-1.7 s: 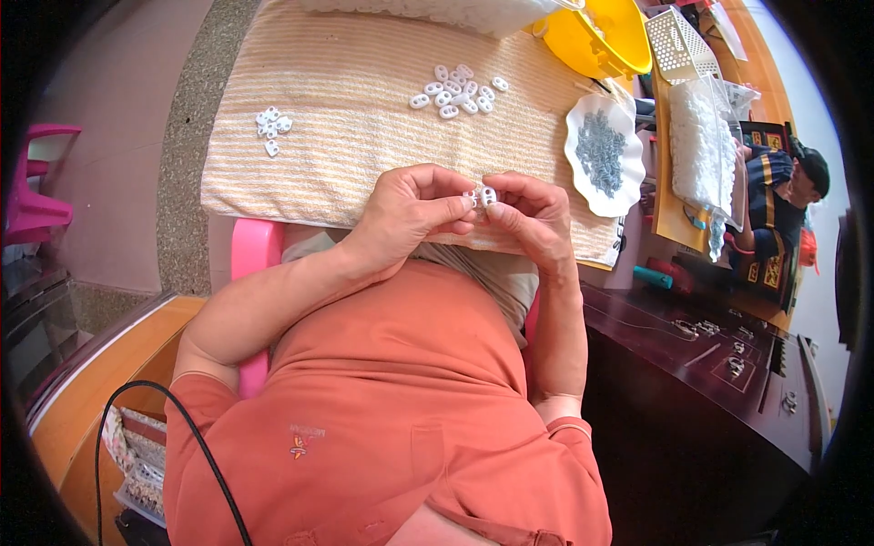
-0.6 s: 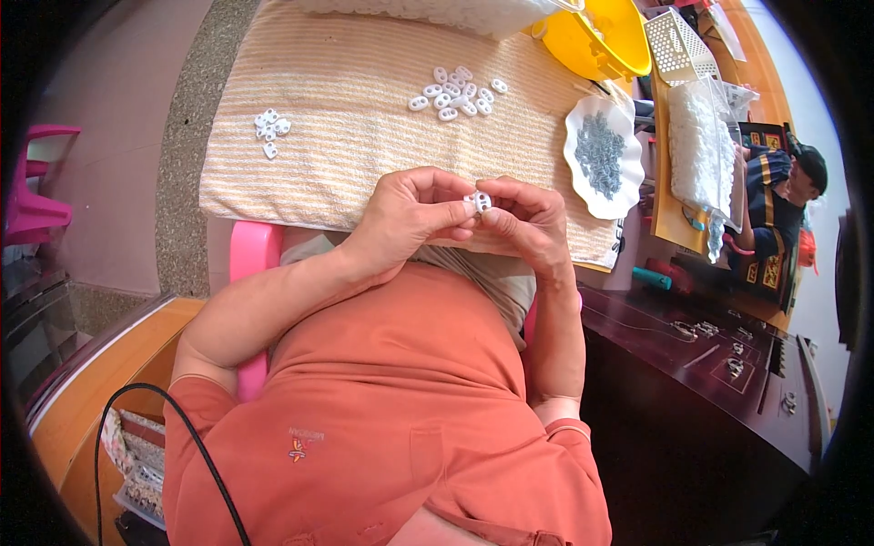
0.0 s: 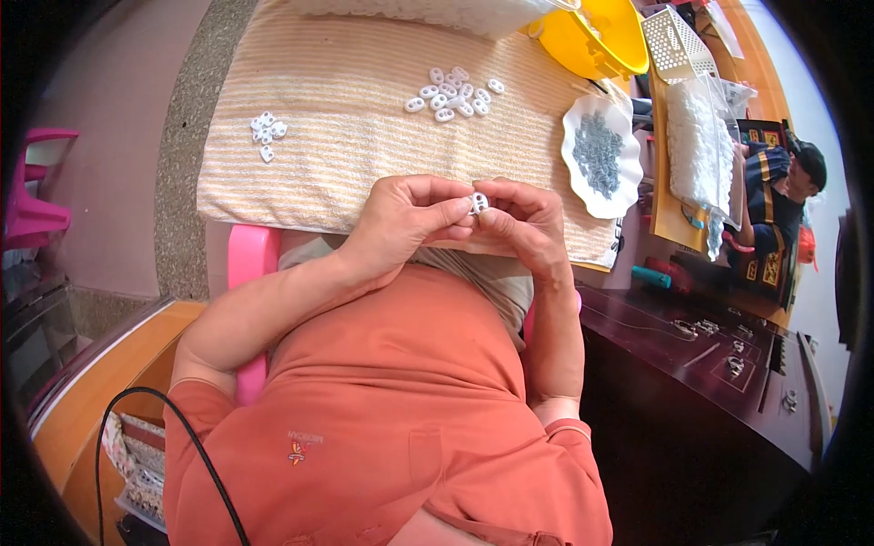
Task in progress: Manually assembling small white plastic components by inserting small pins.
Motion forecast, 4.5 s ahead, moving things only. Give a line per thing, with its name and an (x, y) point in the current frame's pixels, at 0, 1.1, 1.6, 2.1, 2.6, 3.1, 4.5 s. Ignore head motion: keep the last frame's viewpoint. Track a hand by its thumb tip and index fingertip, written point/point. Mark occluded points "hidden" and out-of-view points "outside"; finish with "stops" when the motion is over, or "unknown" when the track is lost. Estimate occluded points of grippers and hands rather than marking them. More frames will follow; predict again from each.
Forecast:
white oval two-hole plastic housing: (479, 202) (477, 205) (480, 206) (479, 212) (489, 193) (499, 177) hidden
left hand: (464, 203)/(471, 196) (463, 204)/(465, 198) (466, 204)/(465, 200) (469, 208)/(463, 208) (472, 208)/(459, 210) (462, 192)/(463, 190) (288, 131)/(275, 131)
right hand: (484, 217)/(476, 187) (481, 217)/(472, 189) (485, 219)/(475, 190) (481, 223)/(473, 196) (475, 226)/(468, 200) (492, 187)/(497, 172) (580, 175)/(581, 161)

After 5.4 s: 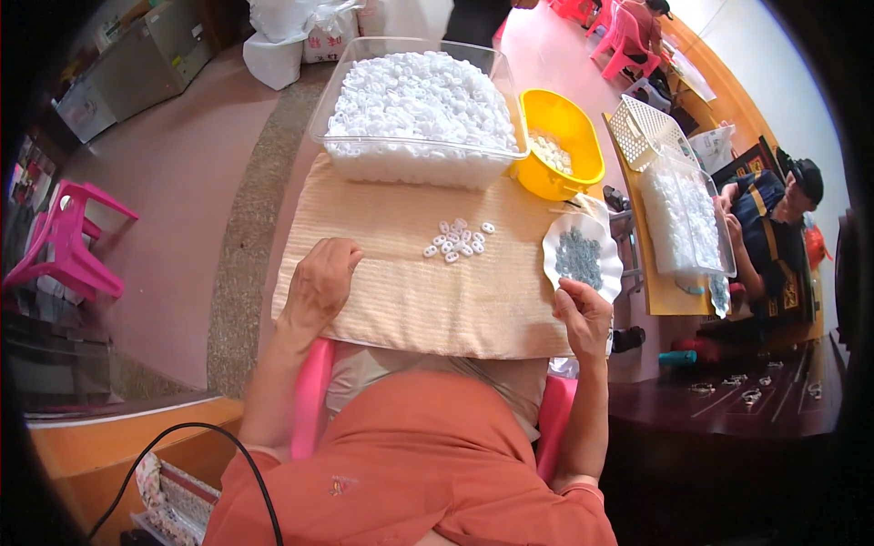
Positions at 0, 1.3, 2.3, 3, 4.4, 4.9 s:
tiny metal spring pin: hidden hidden hidden hidden (498, 290) (476, 299)
left hand: (359, 256)/(351, 255) (403, 292)/(406, 286) (425, 296)/(425, 289) (424, 301)/(425, 296) (469, 305)/(468, 300) (466, 303)/(470, 295)
right hand: (561, 295)/(560, 284) (570, 276)/(571, 276) (579, 274)/(578, 273) (579, 275)/(577, 270) (503, 296)/(499, 292) (483, 306)/(480, 302)

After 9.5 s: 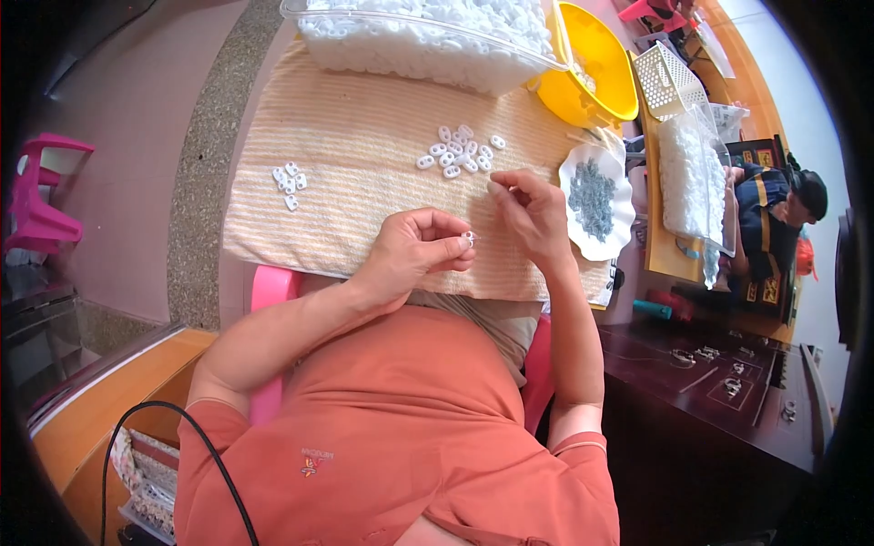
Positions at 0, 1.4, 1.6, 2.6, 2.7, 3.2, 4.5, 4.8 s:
white oval two-hole plastic housing: (470, 165) hidden hidden (493, 219) (493, 219) (486, 233) (482, 238) (480, 238)
right hand: (497, 189)/(495, 183) (515, 200)/(509, 190) (509, 193)/(505, 185) (494, 229)/(491, 207) (494, 230)/(490, 208) (488, 243)/(483, 219) (484, 250)/(480, 224) (481, 252)/(477, 226)

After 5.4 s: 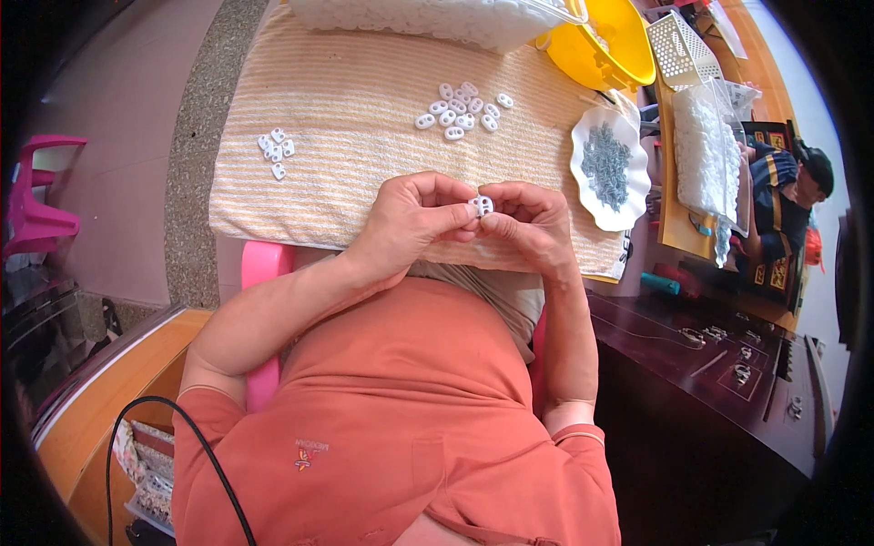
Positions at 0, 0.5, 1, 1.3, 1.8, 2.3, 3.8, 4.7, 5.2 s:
white oval two-hole plastic housing: (485, 206) (484, 209) (482, 212) (481, 215) (482, 216) (484, 214) (531, 177) hidden hidden
left hand: (471, 206)/(473, 197) (471, 211)/(473, 201) (468, 211)/(470, 203) (467, 211)/(470, 205) (467, 214)/(470, 207) (469, 213)/(472, 208) (471, 212)/(468, 215) (480, 223)/(479, 222) (484, 221)/(482, 223)
right hand: (487, 221)/(481, 193) (488, 222)/(480, 196) (486, 225)/(479, 199) (484, 228)/(479, 200) (486, 229)/(479, 202) (488, 227)/(480, 200) (529, 184)/(532, 171) (473, 116)/(470, 102) (461, 118)/(455, 106)

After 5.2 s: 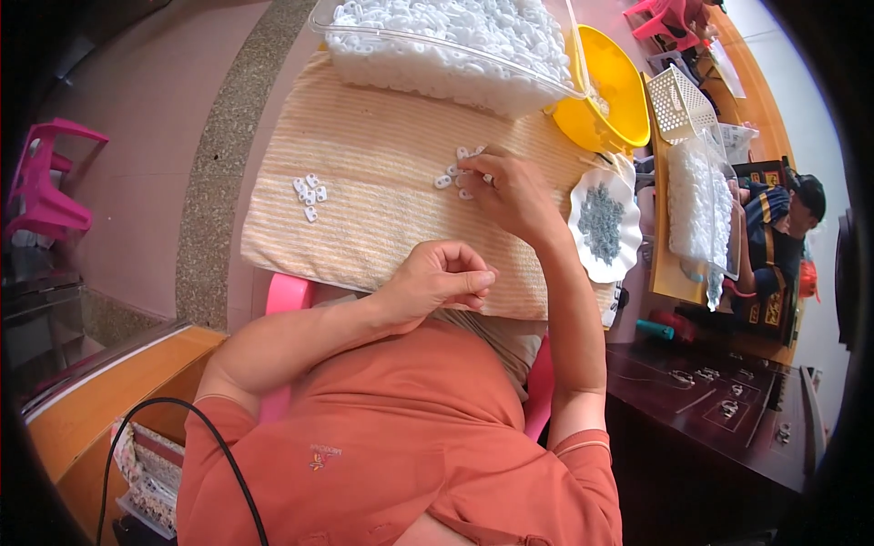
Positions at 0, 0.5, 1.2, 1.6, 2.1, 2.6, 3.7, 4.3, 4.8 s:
small white plastic insert: hidden hidden hidden hidden (433, 226) (474, 258) (472, 256) (473, 253) (482, 258)
left hand: (489, 273)/(487, 274) (482, 282)/(474, 280) (325, 199)/(315, 193) (338, 184)/(330, 179) (424, 222)/(424, 224) (467, 260)/(469, 252) (467, 252)/(477, 244) (468, 250)/(475, 243) (480, 255)/(486, 249)
right hand: (473, 179)/(468, 167) (450, 167)/(448, 149) (557, 233)/(556, 225) (592, 241)/(594, 231) (597, 255)/(602, 246) (592, 242)/(591, 235) (590, 243)/(589, 244) (596, 242)/(596, 242) (596, 245)/(597, 245)

